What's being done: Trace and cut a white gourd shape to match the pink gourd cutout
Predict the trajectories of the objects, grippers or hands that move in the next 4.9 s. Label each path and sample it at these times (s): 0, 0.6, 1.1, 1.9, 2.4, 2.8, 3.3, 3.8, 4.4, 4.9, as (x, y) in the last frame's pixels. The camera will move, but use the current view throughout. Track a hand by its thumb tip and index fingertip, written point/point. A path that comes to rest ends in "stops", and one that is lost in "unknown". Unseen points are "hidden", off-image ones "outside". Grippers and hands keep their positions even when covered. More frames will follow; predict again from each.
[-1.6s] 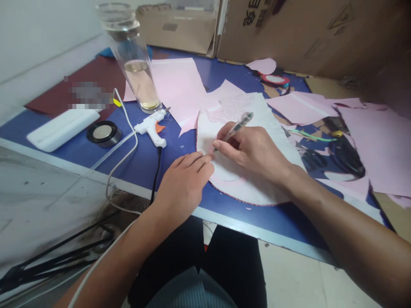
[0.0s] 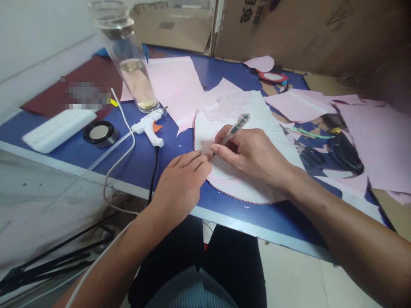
clear pen with green grip: (232, 132) (242, 121) (234, 124) (245, 138) (237, 143) (235, 144) (235, 144) (236, 144) stops
left hand: (195, 173)/(209, 172) (194, 174)/(210, 172) (194, 174)/(210, 172) (192, 174)/(209, 173) (192, 174)/(209, 173) (192, 175)/(208, 174) (195, 161)/(208, 159) (202, 145)/(214, 140) stops
right hand: (213, 147)/(217, 152) (218, 134)/(222, 142) (215, 135)/(219, 143) (236, 142)/(224, 137) (232, 146)/(215, 140) (231, 146)/(216, 140) (233, 146)/(217, 142) (232, 145)/(218, 143) (234, 147)/(219, 144) (235, 144)/(219, 139)

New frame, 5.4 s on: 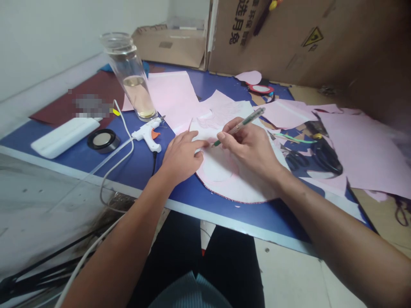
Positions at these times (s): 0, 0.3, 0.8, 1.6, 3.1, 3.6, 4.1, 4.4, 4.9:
clear pen with green grip: (239, 127) (228, 131) (225, 134) (223, 136) (225, 135) (230, 132) (229, 131) (235, 127) (231, 128)
right hand: (218, 134)/(222, 141) (211, 139)/(215, 147) (211, 141)/(213, 146) (209, 142)/(214, 151) (208, 143)/(213, 151) (212, 139)/(216, 146) (214, 138)/(217, 146) (220, 134)/(221, 141) (217, 137)/(219, 144)

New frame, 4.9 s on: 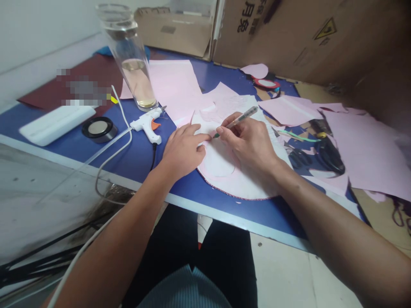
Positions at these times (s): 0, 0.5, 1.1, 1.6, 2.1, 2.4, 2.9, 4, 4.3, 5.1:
right hand: (220, 130)/(222, 137) (222, 128)/(223, 134) (220, 131)/(222, 138) (214, 132)/(216, 140) (213, 134)/(218, 144) (219, 130)/(220, 137) (222, 128)/(222, 134) (223, 127)/(224, 133) (222, 128)/(222, 133) (223, 127)/(219, 128)

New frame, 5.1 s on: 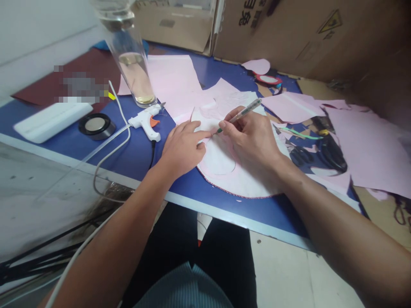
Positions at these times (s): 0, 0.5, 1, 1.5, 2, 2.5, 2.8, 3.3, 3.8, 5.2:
clear pen with green grip: (238, 116) (249, 114) (236, 138) (235, 138) (235, 139) (235, 137) (235, 137) (239, 136) stops
left hand: (198, 144)/(210, 135) (198, 144)/(210, 135) (197, 143)/(209, 136) (197, 144)/(209, 136) (197, 143)/(208, 136) (195, 144)/(214, 142) (195, 146)/(215, 145) (201, 147)/(223, 142) (206, 150)/(224, 148) (217, 157)/(225, 153)
right hand: (223, 124)/(220, 125) (228, 119)/(226, 121) (239, 143)/(223, 141) (236, 144)/(224, 143) (236, 144)/(223, 143) (236, 143)/(225, 145) (235, 143)/(225, 145) (235, 140)/(226, 143) stops

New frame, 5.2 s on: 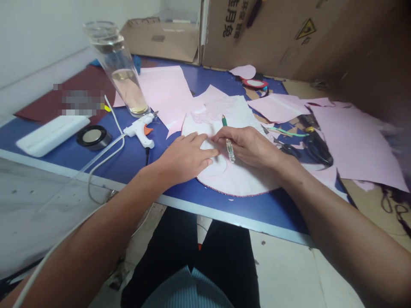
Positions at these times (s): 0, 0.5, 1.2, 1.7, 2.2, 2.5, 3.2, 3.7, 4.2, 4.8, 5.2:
clear pen with green grip: (227, 139) (246, 118) (232, 124) (229, 125) (229, 126) (231, 126) (229, 125) (233, 127) stops
right hand: (222, 143)/(215, 145) (227, 117)/(221, 119) (216, 129)/(213, 132) (215, 131)/(215, 137) (215, 132)/(214, 137) (216, 133)/(213, 132) (214, 131)/(214, 136) (218, 133)/(216, 137) (219, 133)/(219, 139) (217, 133)/(215, 136) (220, 134)/(223, 141)

